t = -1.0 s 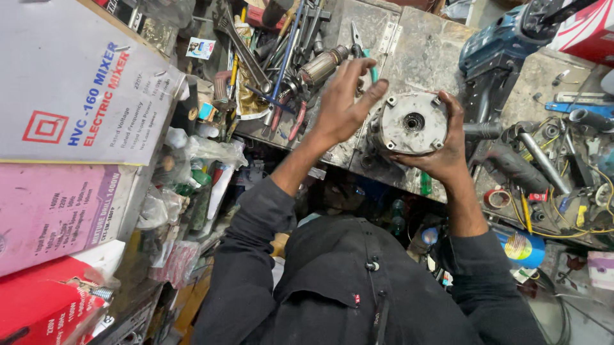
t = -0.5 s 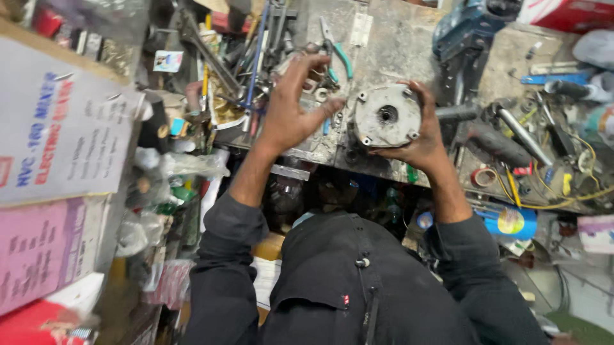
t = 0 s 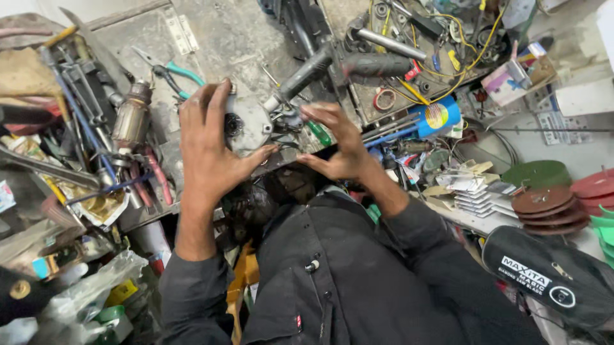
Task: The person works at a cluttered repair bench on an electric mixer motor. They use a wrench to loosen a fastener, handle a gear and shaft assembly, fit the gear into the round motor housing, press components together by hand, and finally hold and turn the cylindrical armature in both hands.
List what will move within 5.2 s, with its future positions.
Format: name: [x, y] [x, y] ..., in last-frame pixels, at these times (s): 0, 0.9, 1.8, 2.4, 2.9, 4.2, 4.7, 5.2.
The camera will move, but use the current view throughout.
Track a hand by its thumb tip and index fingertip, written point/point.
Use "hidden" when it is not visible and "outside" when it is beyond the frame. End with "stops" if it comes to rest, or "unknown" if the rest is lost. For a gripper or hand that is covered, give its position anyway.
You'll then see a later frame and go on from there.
round grey metal gear housing with black side handle: [246, 125] [227, 118] [225, 111] [218, 105] [209, 110] [205, 103] [229, 105] [252, 115]
cylindrical motor armature with white fan: hidden hidden [428, 163] [327, 139] [292, 112] [323, 102] [359, 77] [226, 56]
left hand: [274, 146]/[226, 80] [256, 145]/[183, 85] [253, 142]/[186, 71] [248, 132]/[178, 72] [242, 133]/[172, 81] [238, 128]/[156, 68] [261, 133]/[177, 66] [271, 131]/[184, 62]
right hand: [305, 158]/[314, 112] [395, 141]/[403, 134] [429, 166]/[434, 163] [363, 150]/[353, 140] [324, 123]/[309, 112] [317, 99]/[327, 89] [350, 97]/[363, 58] [232, 90]/[224, 37]

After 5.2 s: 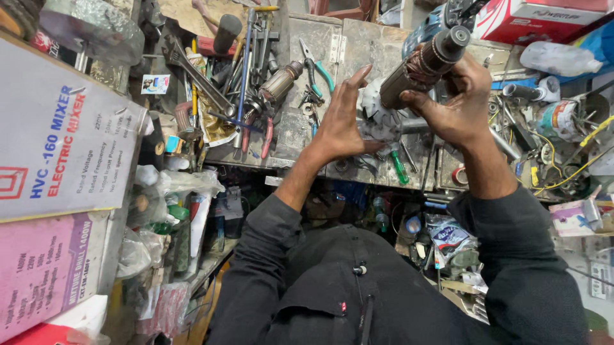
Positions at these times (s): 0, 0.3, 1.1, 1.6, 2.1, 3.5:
cylindrical motor armature with white fan: [413, 74] [398, 89] [406, 79] [410, 77] [405, 73] [408, 86]
left hand: [382, 145]/[366, 65] [387, 147]/[367, 62] [390, 143]/[364, 57] [392, 140]/[365, 55] [394, 136]/[365, 50] [390, 140]/[375, 63]
right hand: [400, 97]/[419, 63] [390, 113]/[400, 70] [377, 95]/[425, 59] [374, 84]/[402, 57] [375, 84]/[420, 43] [379, 87]/[396, 73]

